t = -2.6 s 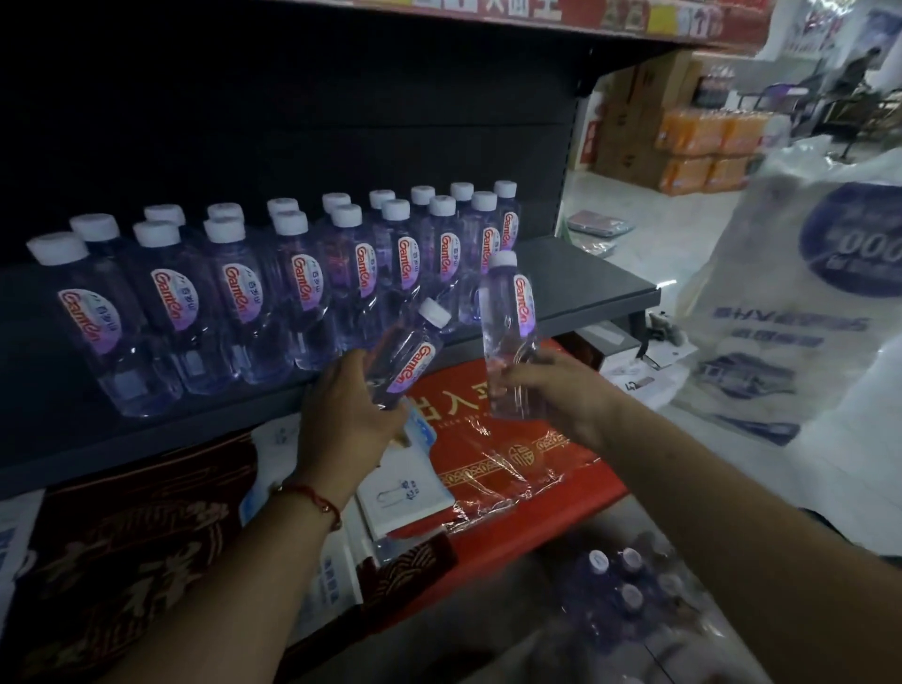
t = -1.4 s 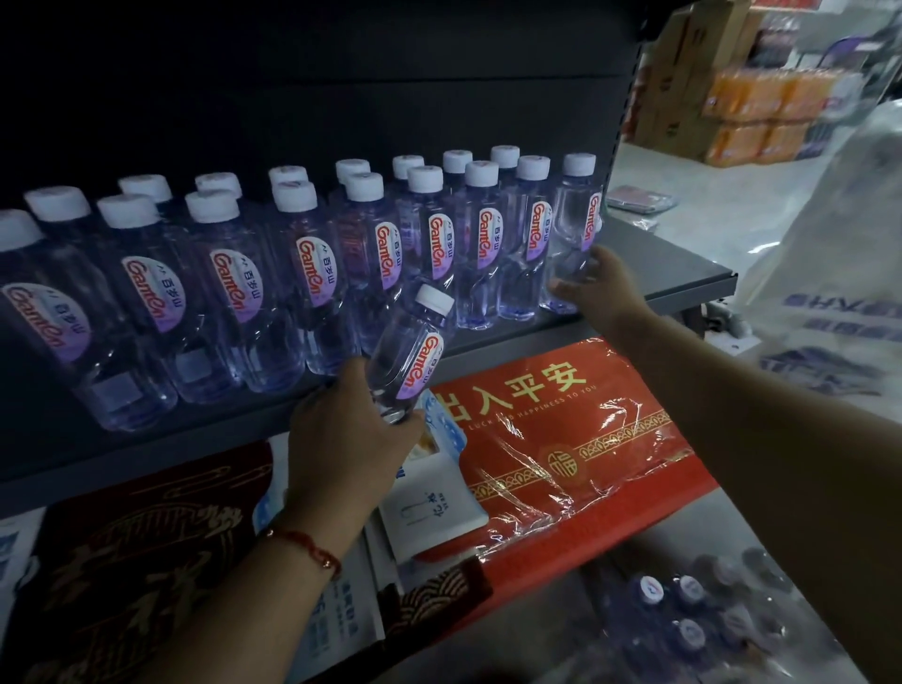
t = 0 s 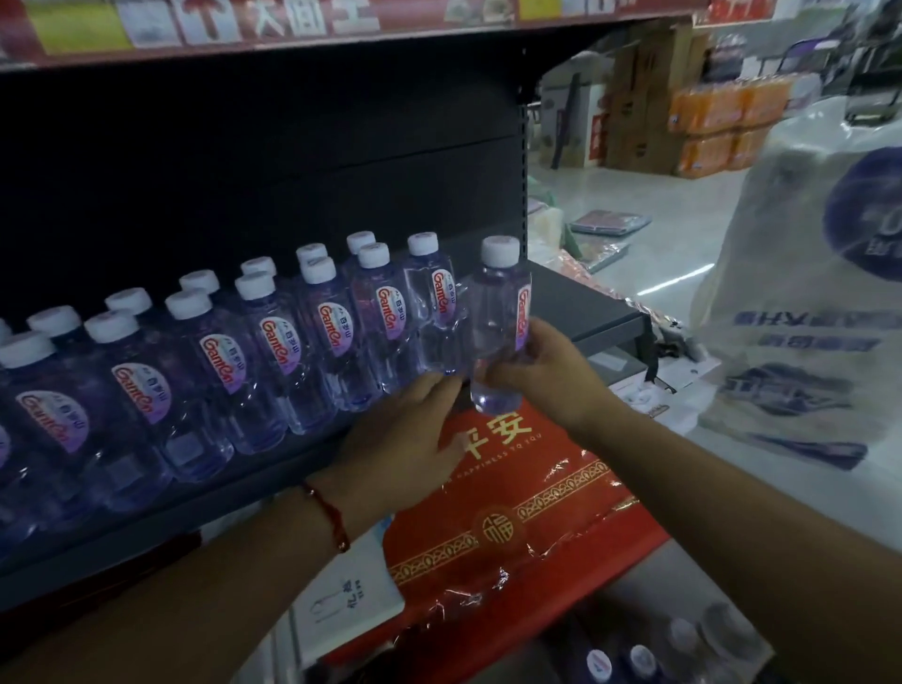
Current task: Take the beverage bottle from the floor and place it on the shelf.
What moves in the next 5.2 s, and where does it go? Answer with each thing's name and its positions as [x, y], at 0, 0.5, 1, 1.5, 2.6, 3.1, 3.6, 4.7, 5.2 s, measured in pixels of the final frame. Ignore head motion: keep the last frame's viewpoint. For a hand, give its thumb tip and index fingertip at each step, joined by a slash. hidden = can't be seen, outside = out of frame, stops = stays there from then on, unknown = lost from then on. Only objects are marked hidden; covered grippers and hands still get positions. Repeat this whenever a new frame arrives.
purple Ganten water bottle: [499, 324] [483, 291] stops
purple Ganten water bottle: [595, 668] [595, 668] [595, 668] [595, 668] [541, 682] outside outside outside outside
left hand: [473, 424]/[466, 358] [422, 467]/[414, 418] [435, 455]/[425, 395] [588, 656]/[588, 577] [554, 662]/[533, 638] [190, 639]/outside outside outside outside
right hand: [485, 384]/[488, 342] [469, 338]/[478, 309] [497, 396]/[517, 348] outside/[652, 646] [594, 650]/[618, 654] [215, 679]/outside outside outside outside

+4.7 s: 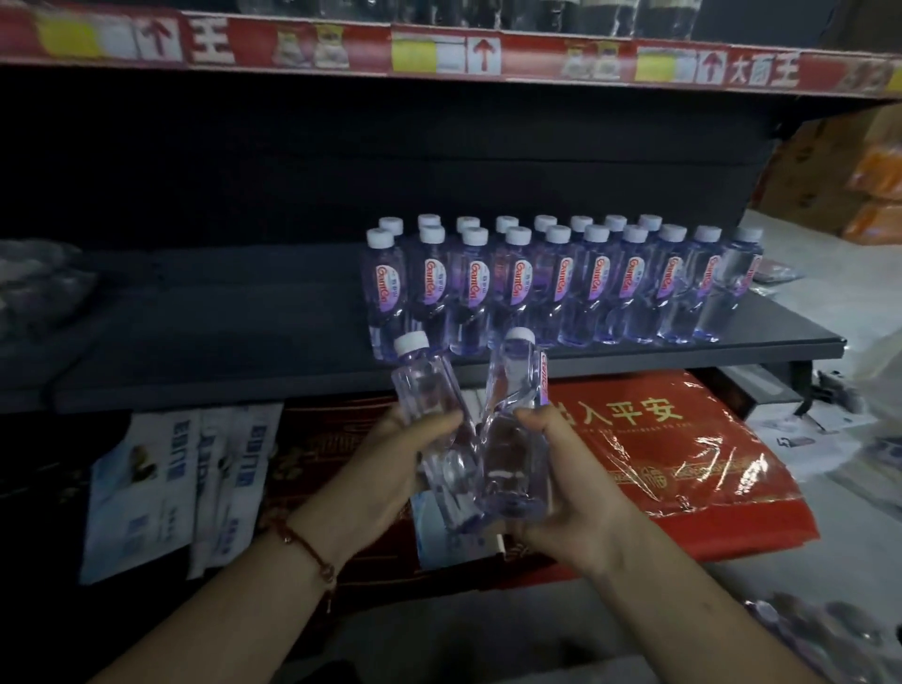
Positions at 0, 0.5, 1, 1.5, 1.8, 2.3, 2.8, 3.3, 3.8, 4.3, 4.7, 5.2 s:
purple Ganten water bottle: [514, 426] [363, 379] [327, 302] [332, 293] [345, 278] stops
purple Ganten water bottle: [438, 427] [272, 402] [277, 369] [293, 361] [308, 355] [316, 344] [291, 341] [319, 308] [333, 295] stops
left hand: [470, 420]/[461, 406] [290, 366]/[282, 359] [299, 346]/[287, 332] [310, 337]/[299, 329] [325, 340]/[323, 334] [331, 326]/[336, 326] [321, 341]/[321, 334] [344, 319]/[320, 311] [344, 322]/[334, 300] [358, 360]/[331, 324] [577, 527]/[566, 460] [781, 654]/[776, 589]
right hand: [505, 415]/[469, 430] [339, 407]/[348, 409] [309, 340]/[315, 331] [319, 335]/[338, 315] [353, 364]/[335, 354] [343, 343]/[326, 351] [334, 386]/[330, 343] [337, 363]/[329, 335] [315, 372]/[330, 335] [419, 423]/[433, 358] [651, 602]/[669, 526] outside

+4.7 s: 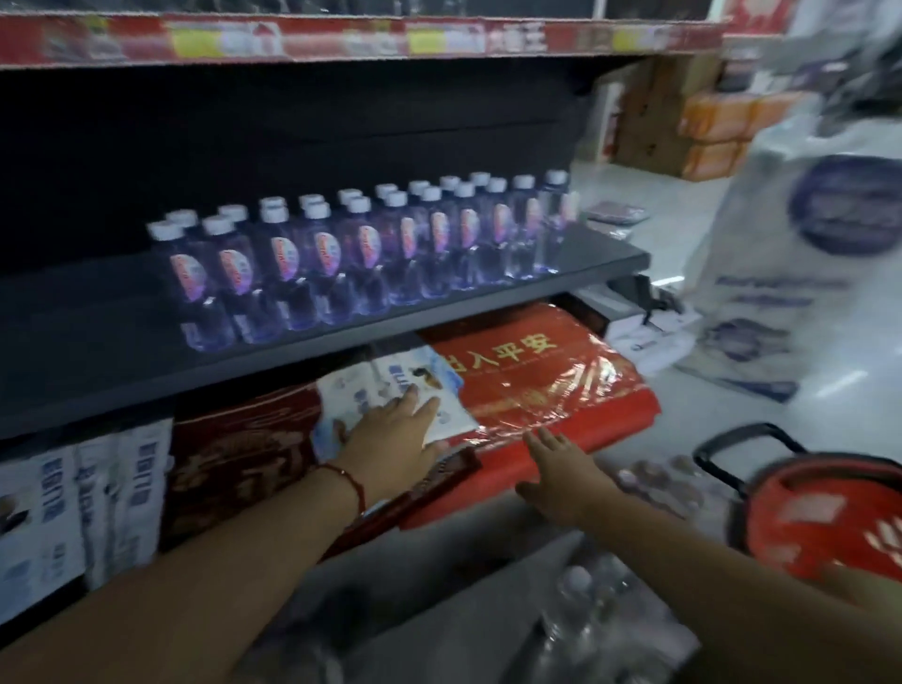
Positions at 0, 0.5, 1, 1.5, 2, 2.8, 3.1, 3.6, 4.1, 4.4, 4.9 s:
purple Ganten water bottle: hidden [653, 515] [653, 515] [647, 521] [629, 466] [347, 468] [269, 402] [250, 394] [255, 398] [258, 390] [137, 351]
purple Ganten water bottle: hidden [624, 502] [624, 502] [616, 505] [589, 466] [282, 573] [233, 511] [175, 459] [201, 430] [211, 432] [60, 417]
left hand: [446, 437]/[435, 388] [620, 494]/[617, 450] [628, 493]/[635, 470] [615, 487]/[615, 483] [605, 445]/[586, 436] [354, 467]/[344, 474] [248, 388]/[265, 401] [92, 344]/[137, 377] [160, 352]/[181, 370] [228, 401]/[227, 403] [71, 372]/[68, 375]
right hand: [516, 480]/[527, 422] [635, 556]/[654, 514] [645, 516]/[662, 487] [657, 505]/[660, 496] [629, 441]/[643, 441] [319, 381]/[348, 395] [274, 476]/[277, 441] [243, 436]/[230, 441] [235, 434]/[221, 438] [253, 427]/[240, 432] [148, 374]/[145, 381]

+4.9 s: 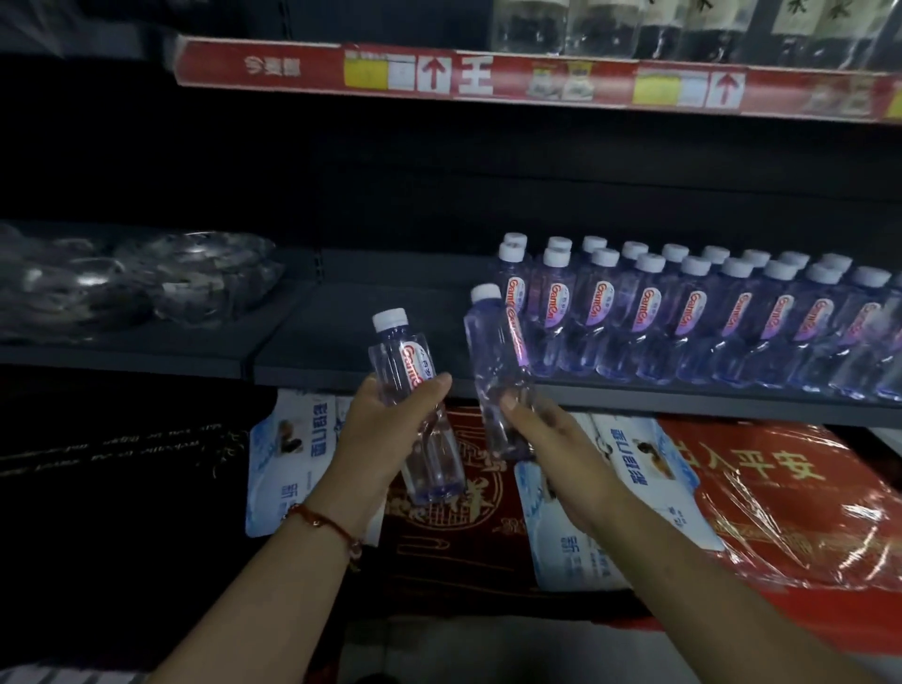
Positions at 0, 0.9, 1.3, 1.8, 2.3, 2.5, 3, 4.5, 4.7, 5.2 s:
purple Ganten water bottle: [500, 372] [458, 309] [462, 288] stops
purple Ganten water bottle: [417, 408] [421, 352] [426, 345] [437, 318] [455, 308] stops
left hand: [447, 374]/[429, 371] [442, 326]/[436, 316] [450, 326]/[448, 318] [469, 322]/[441, 302] [462, 337]/[448, 310] [454, 333]/[446, 306] [462, 349]/[439, 307] outside outside outside
right hand: [502, 397]/[487, 399] [442, 349]/[445, 327] [446, 345]/[451, 325] [449, 367]/[445, 338] [453, 352]/[457, 324] [445, 358]/[460, 321] [465, 391]/[466, 343] outside outside outside

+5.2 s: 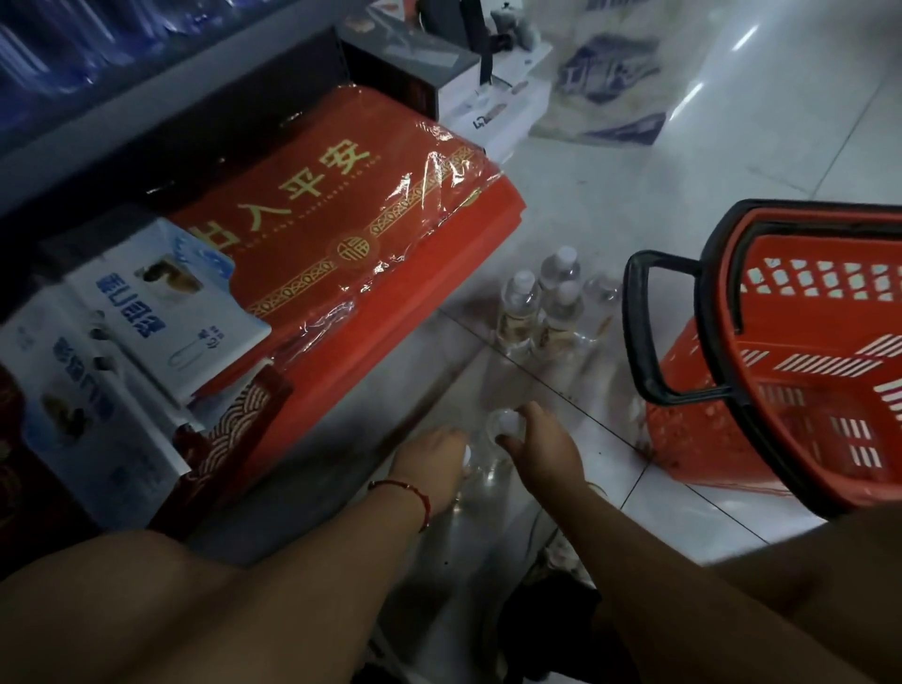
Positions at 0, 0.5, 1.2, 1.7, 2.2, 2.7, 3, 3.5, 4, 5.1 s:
clear honeysuckle water bottle with cream label: [502, 440] [496, 403] outside outside outside hidden hidden hidden hidden hidden
clear honeysuckle water bottle with cream label: [462, 472] [437, 449] outside outside outside hidden hidden hidden hidden hidden
left hand: [467, 461]/[461, 451] [442, 386]/[435, 388] outside unknown
right hand: [498, 434]/[513, 419] [479, 360]/[490, 346] unknown

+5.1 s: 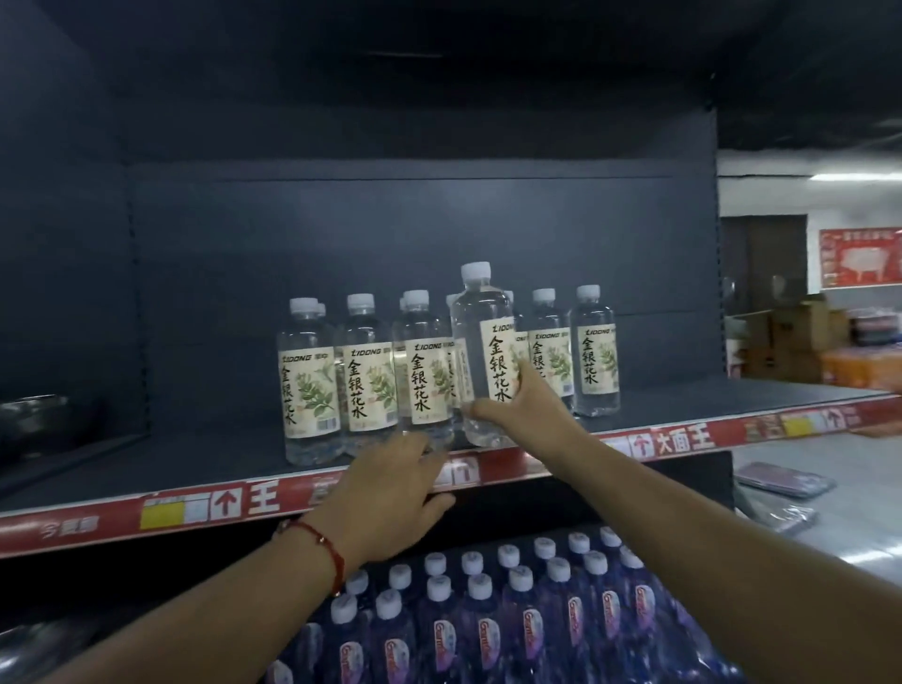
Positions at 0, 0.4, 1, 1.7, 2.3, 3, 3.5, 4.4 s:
left hand: [456, 491]/[449, 444] [441, 499]/[437, 468] [446, 505]/[441, 458] outside outside outside outside outside
right hand: [451, 404]/[506, 351] [443, 404]/[502, 368] [456, 441]/[496, 382] outside outside outside outside outside

